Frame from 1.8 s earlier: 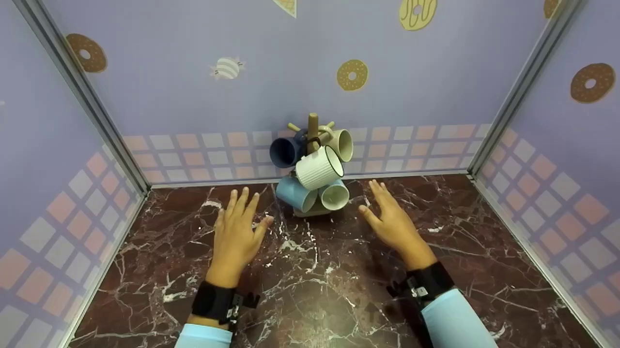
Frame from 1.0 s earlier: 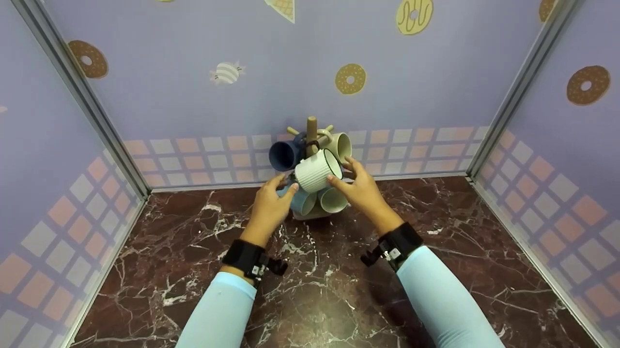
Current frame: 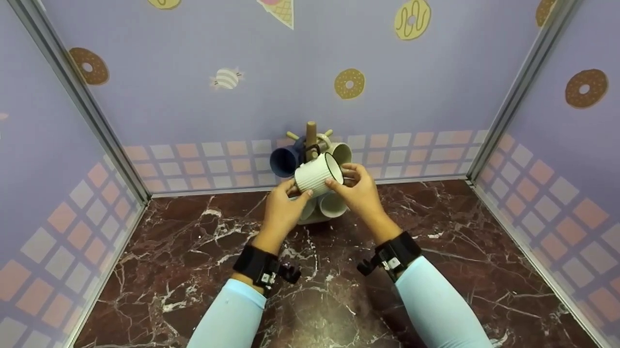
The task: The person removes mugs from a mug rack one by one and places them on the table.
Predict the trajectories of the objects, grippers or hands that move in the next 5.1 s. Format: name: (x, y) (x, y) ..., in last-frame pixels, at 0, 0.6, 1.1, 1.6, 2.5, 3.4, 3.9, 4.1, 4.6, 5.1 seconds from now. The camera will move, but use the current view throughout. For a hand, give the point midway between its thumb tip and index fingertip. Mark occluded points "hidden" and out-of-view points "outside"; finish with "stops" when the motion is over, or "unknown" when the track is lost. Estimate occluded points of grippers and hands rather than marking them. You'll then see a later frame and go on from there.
white ribbed mug with black rim: (318, 174) (315, 187) (315, 200) (318, 203) (315, 208) (316, 212) (313, 225) (315, 232) (314, 236) (318, 229)
left hand: (303, 181) (301, 198) (299, 207) (304, 211) (303, 212) (310, 217) (306, 227) (306, 232) (303, 236) (304, 229)
right hand: (331, 170) (331, 177) (323, 193) (323, 196) (321, 198) (344, 186) (338, 190) (337, 198) (340, 216) (344, 212)

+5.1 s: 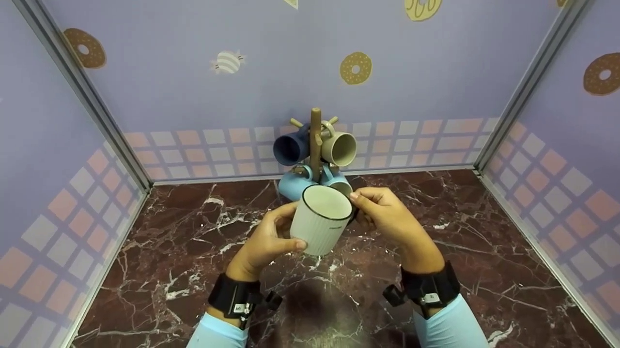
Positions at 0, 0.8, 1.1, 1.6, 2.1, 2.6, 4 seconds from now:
white ribbed mug with black rim: (322, 219) (377, 176) (410, 172) (444, 185) (455, 194) stops
left hand: (308, 219) (333, 215) (350, 229) (365, 247) (370, 255) unknown
right hand: (349, 202) (402, 173) (429, 172) (457, 188) (466, 196) (467, 198) (476, 191)

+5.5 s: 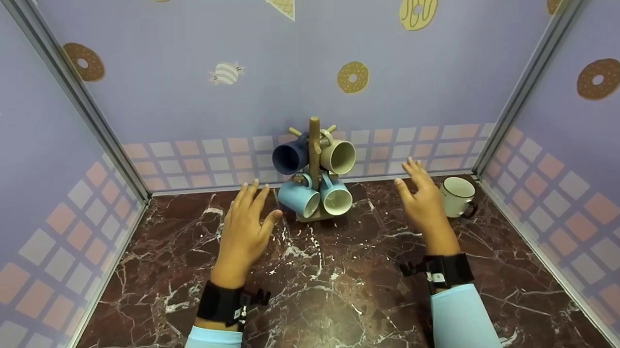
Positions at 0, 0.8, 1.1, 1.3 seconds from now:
right hand: (396, 168) (336, 141) (319, 123) (313, 119)

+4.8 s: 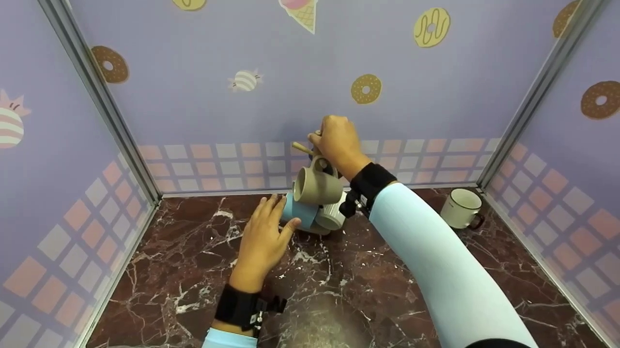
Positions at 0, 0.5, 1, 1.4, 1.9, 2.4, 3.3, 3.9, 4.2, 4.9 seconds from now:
beige mug: (318, 187) (316, 185) (316, 185) (316, 186) (316, 186) (318, 186) (315, 185) (313, 191) (310, 200) (310, 209)
left hand: (289, 204) (288, 205) (288, 206) (283, 200) (288, 176) (294, 167) (297, 167) (297, 175) (300, 184) (306, 198)
right hand: (312, 134) (312, 133) (311, 134) (324, 133) (341, 165) (332, 179) (324, 186) (325, 192) (324, 201) (323, 219)

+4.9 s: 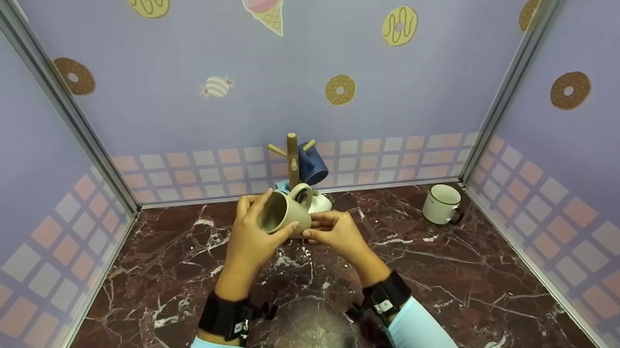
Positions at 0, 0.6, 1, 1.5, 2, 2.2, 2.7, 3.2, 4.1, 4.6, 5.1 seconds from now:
beige mug: (286, 214) (288, 223) (295, 229) (303, 230) (330, 212) (342, 204) (377, 197) (403, 198) (409, 204) stops
left hand: (280, 202) (291, 215) (299, 224) (305, 221) (302, 214) (313, 221) (336, 241) (348, 253) (352, 262) stops
right hand: (300, 222) (322, 208) (319, 217) (328, 221) (354, 205) (366, 200) (396, 196) (416, 201) (419, 210) (417, 214) (418, 216)

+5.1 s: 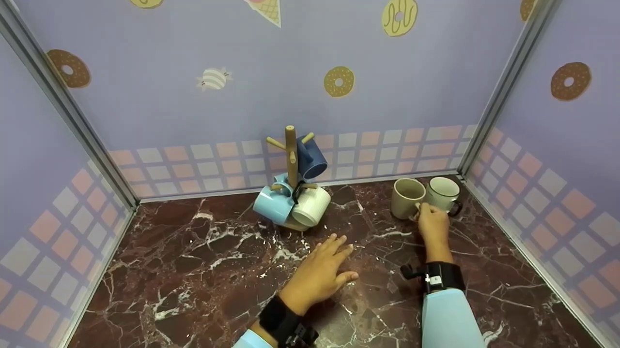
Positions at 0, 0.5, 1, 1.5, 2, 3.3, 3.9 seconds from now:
left hand: (351, 257) (346, 252) (326, 228) (289, 208) (268, 201) stops
right hand: (417, 208) (423, 196) (402, 186) (371, 185) (346, 188) (304, 138) (280, 128)

